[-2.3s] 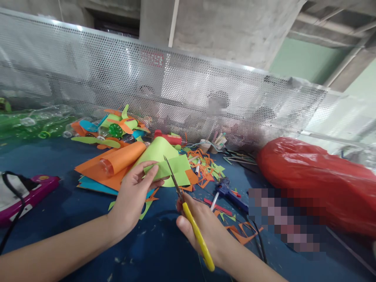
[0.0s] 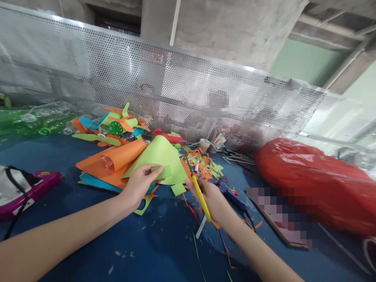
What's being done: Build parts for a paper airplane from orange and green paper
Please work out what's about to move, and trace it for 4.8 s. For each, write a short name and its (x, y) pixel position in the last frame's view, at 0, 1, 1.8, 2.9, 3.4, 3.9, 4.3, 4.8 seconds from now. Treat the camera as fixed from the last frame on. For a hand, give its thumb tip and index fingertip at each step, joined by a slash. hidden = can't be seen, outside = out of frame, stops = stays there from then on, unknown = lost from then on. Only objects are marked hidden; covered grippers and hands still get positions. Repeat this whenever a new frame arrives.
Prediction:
small green paper strip: (162, 172) (171, 213) (172, 206) (181, 202) (175, 207) stops
small green paper rectangle: (178, 189) (178, 189) (173, 199) (172, 188) stops
left hand: (167, 166)/(164, 167) (174, 206)/(172, 207) (173, 198)/(170, 198) (166, 187)/(168, 185) (177, 217)/(175, 210) (174, 210)/(172, 213) (169, 205)/(173, 207) (171, 208)/(172, 211)
right hand: (187, 182)/(194, 194) (184, 192)/(180, 178) (196, 180)/(196, 170) (189, 196)/(185, 194) (182, 204)/(178, 201) (178, 213)/(177, 212) (181, 210)/(178, 208) (180, 212)/(178, 212)

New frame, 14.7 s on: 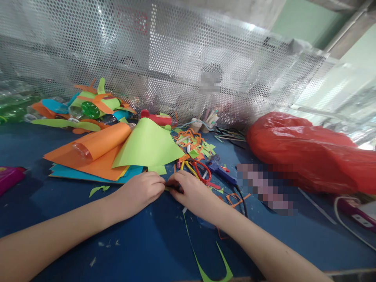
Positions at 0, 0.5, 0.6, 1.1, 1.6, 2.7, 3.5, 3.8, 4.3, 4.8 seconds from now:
small green paper strip: (166, 188) (166, 188) (167, 188) (161, 174) (161, 170) (160, 169) (161, 170) (161, 169) (161, 173) (160, 173)
blue hot glue gun: (219, 172) (219, 172) (219, 172) (219, 172) (219, 172) (219, 172) (219, 172) (219, 172) (215, 163) (214, 163)
left hand: (165, 190)/(164, 194) (165, 189)/(164, 194) (165, 189)/(166, 193) (162, 175)/(161, 171) (163, 170)/(163, 172) (165, 172)/(166, 171) (164, 169)/(164, 173) (165, 172)/(165, 171) (164, 167)/(159, 172) (164, 168)/(158, 173)
right hand: (173, 190)/(168, 187) (174, 191)/(169, 190) (175, 191)/(170, 190) (172, 181)/(170, 180) (165, 179)/(169, 176) (164, 178)/(170, 177) (163, 180)/(167, 178) (164, 178)/(169, 177) (216, 164)/(213, 161) (220, 172)/(221, 162)

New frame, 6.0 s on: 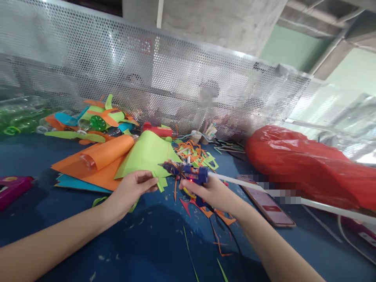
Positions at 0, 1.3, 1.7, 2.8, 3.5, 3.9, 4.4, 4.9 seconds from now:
small green paper strip: (159, 182) (155, 174) (153, 171) (156, 173) (150, 166) (153, 172) (159, 178) (163, 182)
blue hot glue gun: (193, 175) (186, 182) (186, 183) (188, 183) (194, 178) (214, 175) (219, 181) (219, 181)
left hand: (164, 180)/(155, 183) (157, 173)/(155, 173) (155, 170)/(154, 171) (158, 172)/(158, 171) (151, 164)/(151, 164) (155, 170)/(154, 172) (159, 175)/(158, 179) (164, 180)/(161, 186)
right hand: (182, 180)/(185, 189) (177, 190)/(172, 183) (177, 190)/(172, 185) (178, 189)/(173, 181) (183, 183)/(179, 179) (217, 184)/(214, 172) (208, 171)/(207, 165) (163, 196)/(169, 192)

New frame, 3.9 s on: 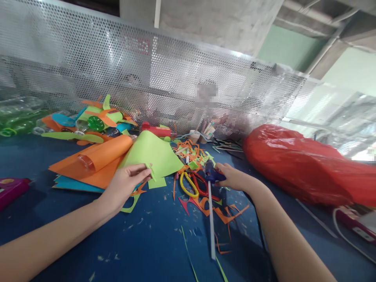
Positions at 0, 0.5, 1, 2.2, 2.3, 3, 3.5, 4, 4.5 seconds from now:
small green paper strip: (152, 172) (157, 177) (162, 181) (159, 185) (160, 185) (164, 186) (167, 180) (169, 183) (167, 184)
left hand: (154, 170)/(153, 172) (158, 174)/(157, 179) (162, 180)/(160, 186) (164, 188)/(163, 184) (164, 188)/(163, 184) (160, 187)/(163, 190) (156, 182)/(159, 184) (157, 185)/(158, 189) (157, 188)/(162, 187)
right hand: (215, 183)/(212, 171) (207, 170)/(205, 164) (162, 196)/(168, 192) (170, 189)/(168, 190) (171, 188)/(168, 190) (171, 188)/(168, 189) (177, 182)/(175, 183) (172, 188)/(174, 178) (176, 185)/(168, 184)

